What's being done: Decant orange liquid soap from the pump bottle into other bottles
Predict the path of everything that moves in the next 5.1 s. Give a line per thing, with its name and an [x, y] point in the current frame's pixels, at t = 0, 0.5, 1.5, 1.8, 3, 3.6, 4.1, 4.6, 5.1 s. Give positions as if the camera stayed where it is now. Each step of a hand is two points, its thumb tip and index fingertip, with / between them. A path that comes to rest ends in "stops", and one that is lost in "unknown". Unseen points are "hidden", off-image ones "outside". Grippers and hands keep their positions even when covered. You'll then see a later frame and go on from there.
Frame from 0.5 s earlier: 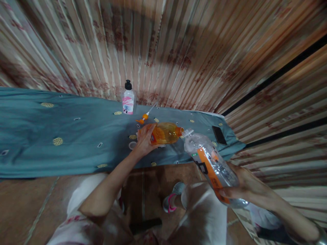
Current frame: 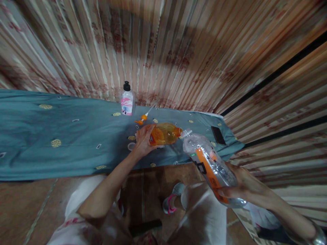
large clear plastic bottle with orange label: [212, 168] [211, 167] [202, 158] [200, 158] [204, 151] stops
right hand: [219, 189]/[215, 178] [219, 188]/[215, 176] [203, 178]/[202, 164] [202, 177]/[201, 160] [210, 170]/[210, 156] [212, 169]/[212, 155] [211, 170]/[210, 156] [211, 169]/[210, 155] [213, 168]/[213, 143]

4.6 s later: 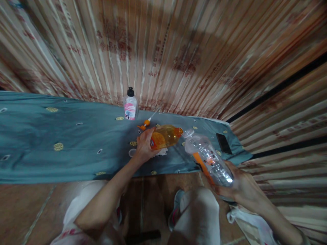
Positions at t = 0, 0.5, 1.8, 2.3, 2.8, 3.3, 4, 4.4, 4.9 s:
right hand: [216, 184]/[216, 167] [218, 182]/[219, 154] [222, 183]/[223, 153] stops

